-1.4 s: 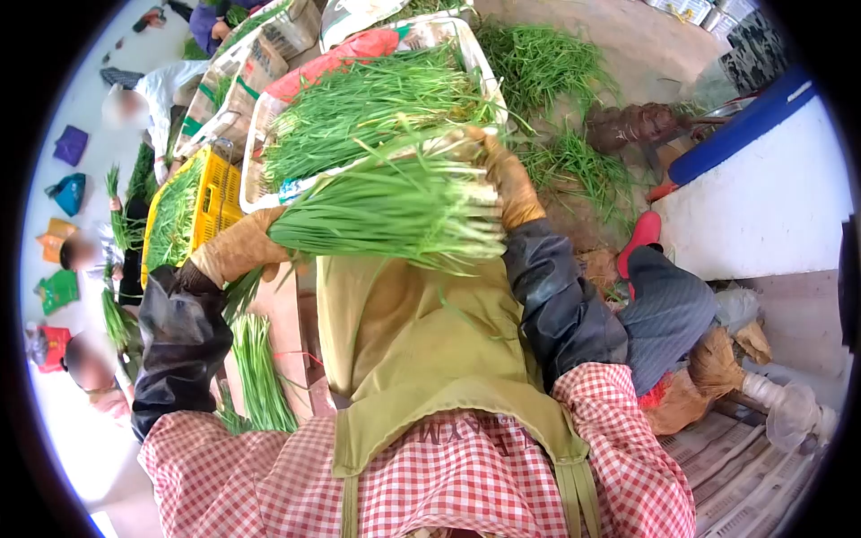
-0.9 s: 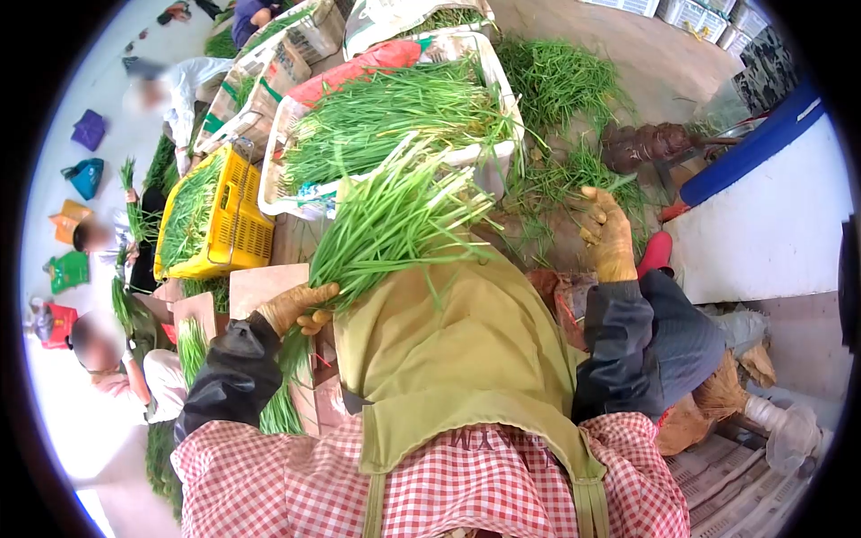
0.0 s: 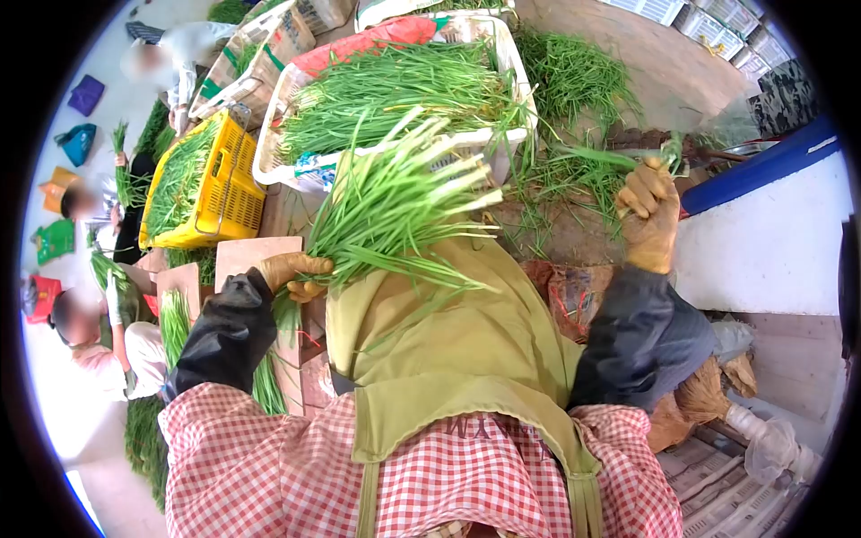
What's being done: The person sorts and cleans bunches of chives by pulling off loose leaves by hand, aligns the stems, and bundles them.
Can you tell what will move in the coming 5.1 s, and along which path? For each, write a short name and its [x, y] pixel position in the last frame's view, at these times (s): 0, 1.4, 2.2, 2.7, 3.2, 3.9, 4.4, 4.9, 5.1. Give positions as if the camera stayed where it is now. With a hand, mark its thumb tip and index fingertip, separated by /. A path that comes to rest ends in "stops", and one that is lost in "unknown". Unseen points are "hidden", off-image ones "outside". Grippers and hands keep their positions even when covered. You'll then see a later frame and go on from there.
bunch of green chives with pale stems: [390, 213] [405, 262] [389, 218] [393, 210] [396, 196] [389, 215] [403, 226] [395, 216] [403, 214]
left hand: [327, 267]/[329, 283] [340, 301]/[337, 268] [314, 258]/[337, 211] [332, 269]/[332, 216] [345, 265]/[329, 212] [322, 267]/[326, 213] [320, 265]/[334, 214] [325, 262]/[328, 214] [329, 259]/[331, 213]
right hand: [644, 162]/[634, 163] [576, 206]/[575, 205] [566, 196]/[583, 189] [524, 165]/[519, 172] [490, 191]/[497, 209] [557, 162]/[551, 179] [559, 159]/[547, 170] [522, 179]/[525, 187] [496, 178]/[484, 179]

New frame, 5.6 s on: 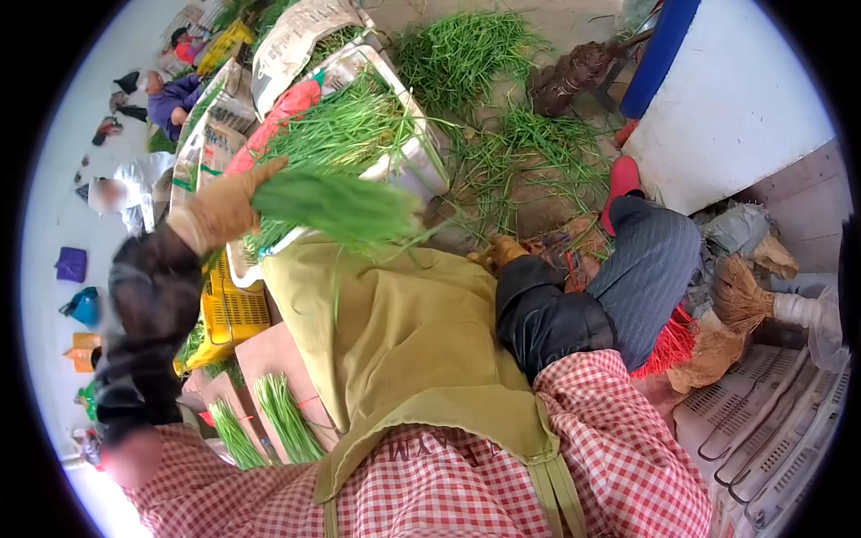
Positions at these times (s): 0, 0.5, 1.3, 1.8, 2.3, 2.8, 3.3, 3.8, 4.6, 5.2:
bunch of green chives with pale stems: [330, 206] [363, 281] [348, 301] [330, 290] [318, 294] [319, 288] [318, 297] stops
left hand: [261, 211]/[297, 149] [301, 342]/[310, 344] [318, 373]/[318, 380] [310, 365]/[312, 385] [313, 363]/[315, 383] [313, 360]/[314, 382] [312, 363]/[314, 383] [317, 363]/[319, 383] [310, 361]/[311, 384] [307, 360]/[316, 378]
right hand: [497, 231]/[494, 240] [459, 163]/[411, 167] [441, 203]/[444, 203] [466, 153]/[459, 168] [423, 198]/[427, 201] [348, 252]/[350, 233] [446, 172]/[454, 164] [298, 320]/[298, 308] [404, 222]/[412, 208] [424, 282]/[425, 272]

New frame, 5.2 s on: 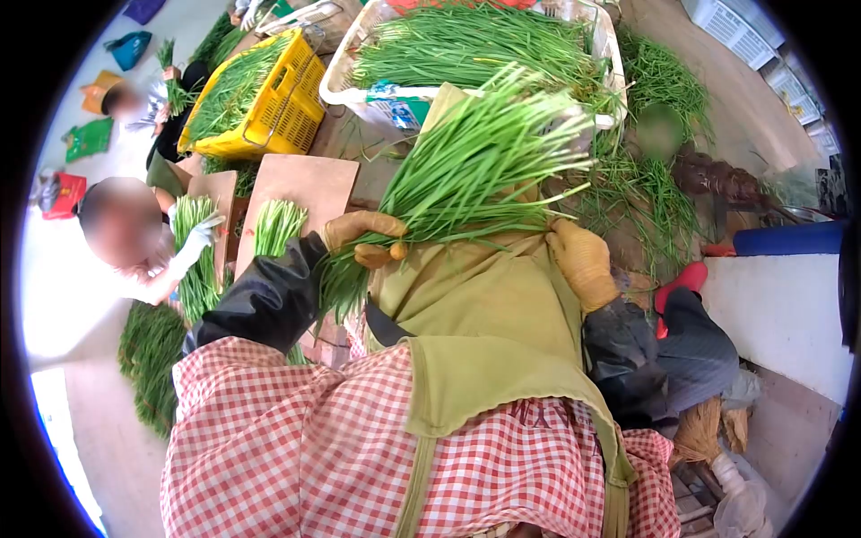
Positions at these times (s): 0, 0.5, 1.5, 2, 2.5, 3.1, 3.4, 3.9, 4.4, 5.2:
bunch of green chives with pale stems: [464, 168] [623, 46] [573, 238] [575, 231] [545, 223] [550, 225] [532, 255] [536, 253] [524, 250] [533, 234]
left hand: [399, 223]/[396, 249] [560, 118]/[544, 124] [561, 180]/[584, 210] [543, 214]/[573, 243] [551, 216]/[562, 234] [547, 210]/[564, 235] [543, 236]/[561, 257] [524, 243]/[547, 260] [529, 235]/[554, 247] [518, 214]/[540, 229]
right hand: [549, 235]/[553, 228] [602, 195]/[567, 188] [663, 163]/[605, 123] [693, 173]/[674, 189] [581, 164]/[580, 180] [602, 195]/[602, 180] [580, 226]/[584, 209] [719, 193]/[727, 191] [584, 211]/[590, 205] [649, 206]/[652, 220]

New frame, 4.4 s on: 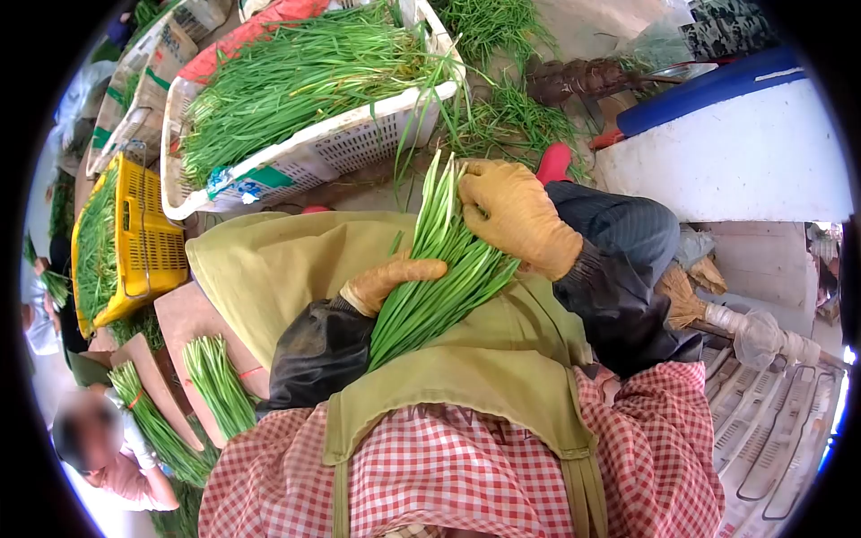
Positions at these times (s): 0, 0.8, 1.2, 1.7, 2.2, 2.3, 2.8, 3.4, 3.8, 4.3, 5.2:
bunch of green chives with pale stems: [437, 276] [437, 254] [443, 254] [451, 268] [466, 271] [466, 269] [452, 278] [425, 267] [447, 274] [440, 280] [463, 189]
left hand: [437, 266]/[463, 254] [413, 247]/[439, 243] [419, 241]/[448, 240] [435, 217]/[463, 238] [453, 202]/[508, 242] [451, 201]/[507, 239] [462, 219]/[498, 259] [419, 194]/[479, 205] [450, 222]/[482, 228] [458, 234]/[483, 248] [499, 154]/[498, 130]
right hand: [473, 203]/[476, 193] [532, 157]/[540, 166] [532, 213]/[525, 224] [548, 129]/[470, 130] [566, 141]/[486, 177] [575, 156]/[490, 171] [482, 182]/[475, 178] [518, 165]/[453, 167] [581, 196]/[449, 185] [489, 171]/[465, 165] [426, 62]/[465, 18]

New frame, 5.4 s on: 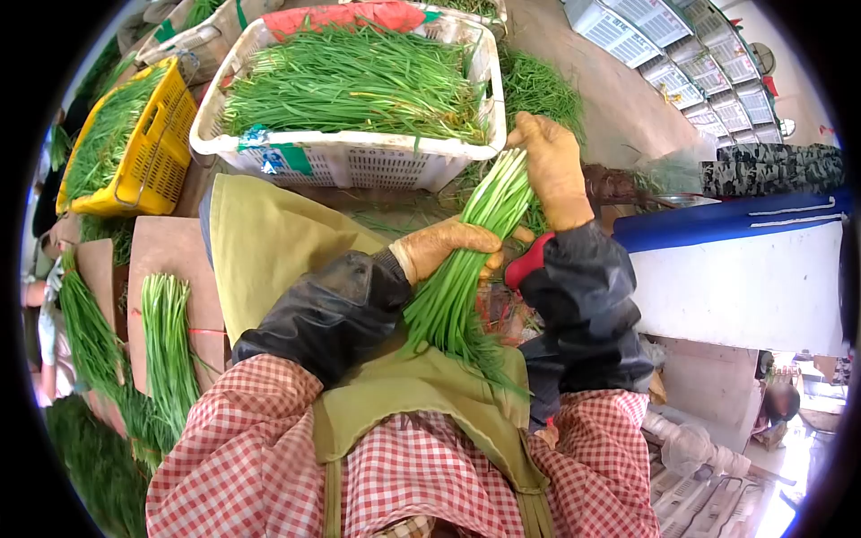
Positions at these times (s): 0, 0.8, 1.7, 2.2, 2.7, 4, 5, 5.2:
bunch of green chives with pale stems: [468, 258] [456, 247] [446, 247] [445, 250] [444, 251] [579, 197] [485, 229] [487, 248]
left hand: [502, 242]/[525, 237] [460, 201]/[504, 210] [465, 210]/[499, 212] [466, 218]/[494, 220] [466, 223]/[490, 225] [422, 257]/[412, 241] [520, 211]/[542, 216] [514, 227]/[546, 248]
right hand: [515, 121]/[513, 133] [555, 126]/[532, 114] [648, 144]/[610, 137] [561, 152]/[563, 169] [515, 182]/[520, 188] [675, 169]/[668, 160] [601, 100]/[535, 65] [566, 124]/[520, 90]

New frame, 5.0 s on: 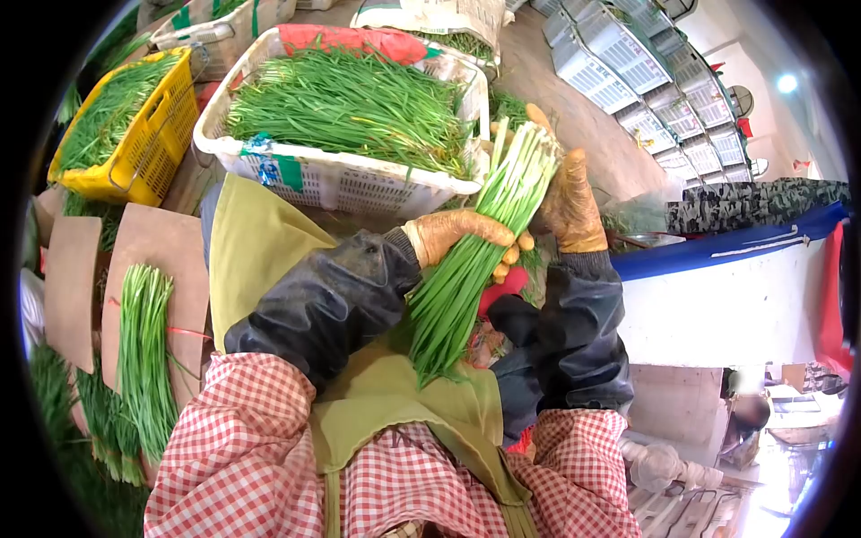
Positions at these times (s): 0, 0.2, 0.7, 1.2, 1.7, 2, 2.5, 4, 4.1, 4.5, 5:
bunch of green chives with pale stems: [478, 249] [479, 265] [543, 209] hidden [111, 349] [109, 350] [117, 337] [165, 306] [165, 306] hidden hidden
left hand: [511, 234]/[526, 241] [505, 247]/[529, 267] [538, 223]/[513, 129] unknown
right hand: [584, 147]/[530, 113] [555, 165]/[518, 134] [570, 109]/[571, 95] unknown

